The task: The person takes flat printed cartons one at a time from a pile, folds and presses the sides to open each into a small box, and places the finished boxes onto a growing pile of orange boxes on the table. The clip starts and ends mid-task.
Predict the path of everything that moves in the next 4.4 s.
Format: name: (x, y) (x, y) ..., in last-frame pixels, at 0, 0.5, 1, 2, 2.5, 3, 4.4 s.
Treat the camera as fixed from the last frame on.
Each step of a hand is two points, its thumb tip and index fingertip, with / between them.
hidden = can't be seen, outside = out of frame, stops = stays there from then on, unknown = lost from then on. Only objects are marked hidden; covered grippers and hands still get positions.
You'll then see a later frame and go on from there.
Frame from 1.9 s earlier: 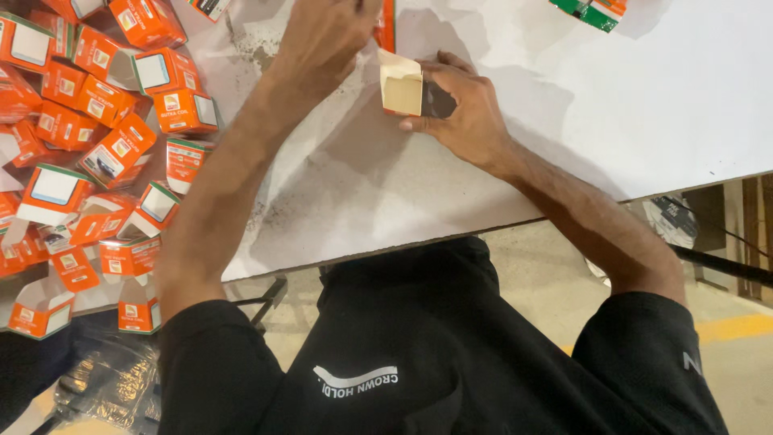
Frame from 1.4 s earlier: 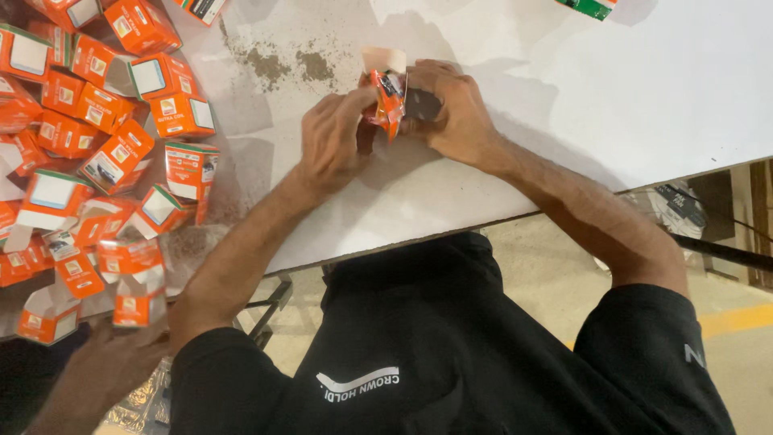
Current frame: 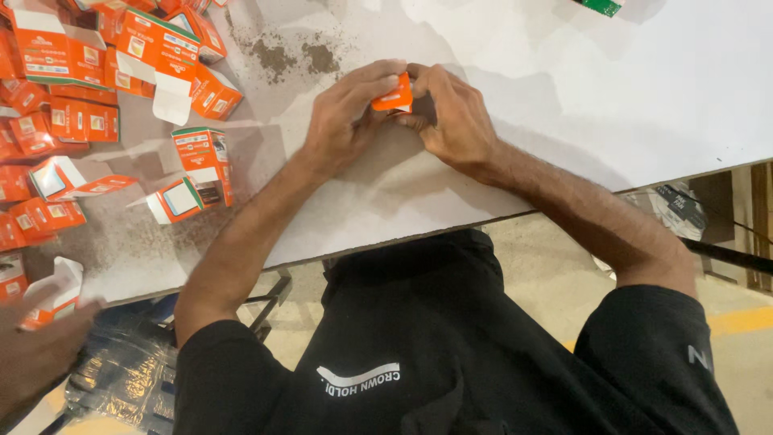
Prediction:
small orange printed carton: hidden hidden hidden hidden (415, 67) (398, 97) (390, 96)
orange and green plastic packet: hidden hidden hidden hidden hidden (334, 31) (388, 92)
left hand: (396, 111)/(395, 78) (397, 116)/(381, 108) (391, 117)/(386, 114) unknown
right hand: (404, 115)/(416, 87) (405, 114)/(426, 82) (403, 119)/(417, 78) (388, 133)/(399, 53) (408, 99)/(416, 30) (396, 132)/(400, 83) (399, 123)/(396, 85)

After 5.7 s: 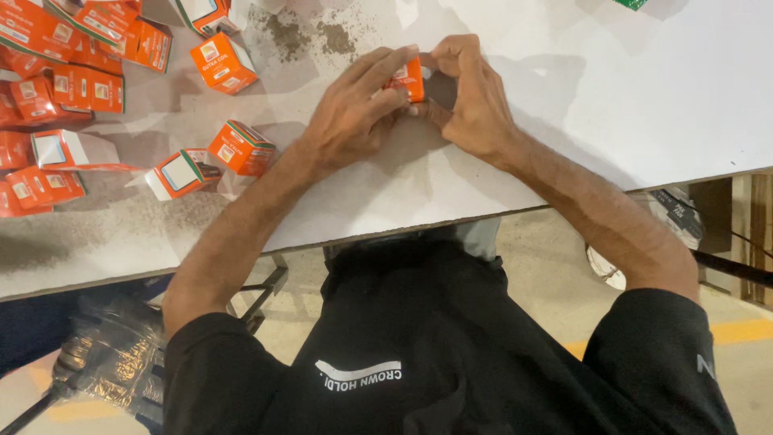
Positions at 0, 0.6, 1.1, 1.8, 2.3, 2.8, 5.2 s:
small orange printed carton: hidden (432, 77) (410, 85) (405, 79) (398, 82) (403, 81) hidden
orange and green plastic packet: hidden hidden hidden (409, 87) (394, 73) hidden hidden
left hand: (393, 100)/(387, 94) (392, 45)/(414, 14) unknown
right hand: (408, 109)/(444, 54) (408, 93)/(440, 15) (411, 112)/(411, 58) (407, 122)/(404, 69) (413, 116)/(410, 73) (415, 112)/(420, 83) (411, 105)/(418, 54)

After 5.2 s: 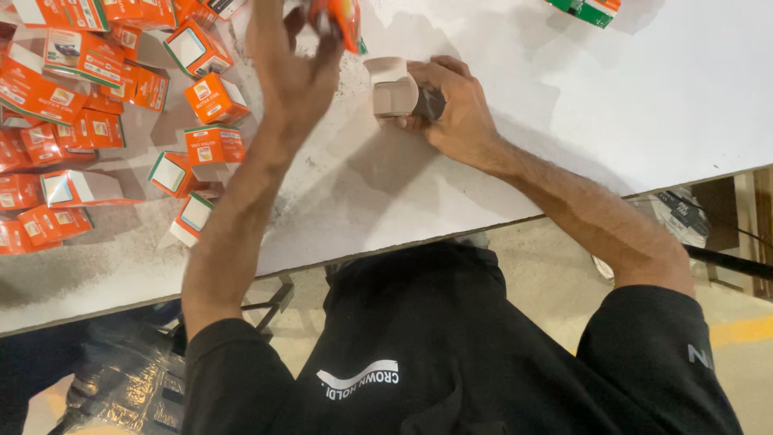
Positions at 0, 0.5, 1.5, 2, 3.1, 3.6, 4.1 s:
orange and green plastic packet: (341, 22) (401, 95) hidden hidden hidden hidden hidden
small orange printed carton: hidden hidden hidden hidden hidden (431, 52) (391, 102)
left hand: (333, 51)/(317, 26) (405, 114)/(393, 86) (389, 84)/(383, 78) (390, 101)/(387, 87) unknown
right hand: (399, 125)/(403, 77) (410, 120)/(403, 82) (406, 122)/(400, 86) (400, 118)/(429, 78) (393, 115)/(405, 50) (415, 81)/(434, 36) (392, 132)/(392, 78)

